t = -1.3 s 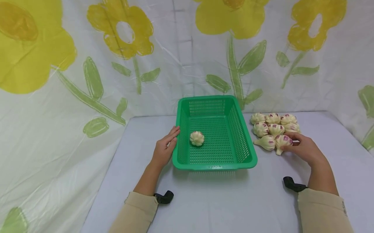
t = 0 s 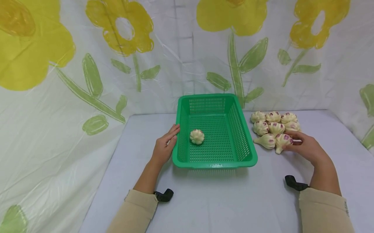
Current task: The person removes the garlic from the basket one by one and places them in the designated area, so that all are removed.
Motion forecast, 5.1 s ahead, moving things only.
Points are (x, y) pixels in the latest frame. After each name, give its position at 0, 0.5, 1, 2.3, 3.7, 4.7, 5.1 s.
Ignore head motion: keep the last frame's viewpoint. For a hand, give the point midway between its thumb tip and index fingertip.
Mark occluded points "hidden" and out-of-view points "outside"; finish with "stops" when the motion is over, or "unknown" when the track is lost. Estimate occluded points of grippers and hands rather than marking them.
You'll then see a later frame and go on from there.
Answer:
right hand: (281, 139) (283, 138) (285, 131) (234, 119) (192, 130) (194, 136) (193, 136)

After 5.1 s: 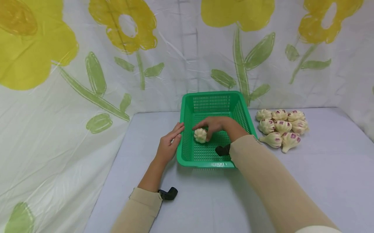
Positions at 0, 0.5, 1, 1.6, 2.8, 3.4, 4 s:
garlic bulb: (200, 135) (200, 135) (200, 136) (201, 136) (199, 130) (198, 116) hidden
right hand: (197, 135) (198, 135) (197, 136) (198, 136) (195, 129) (194, 116) unknown

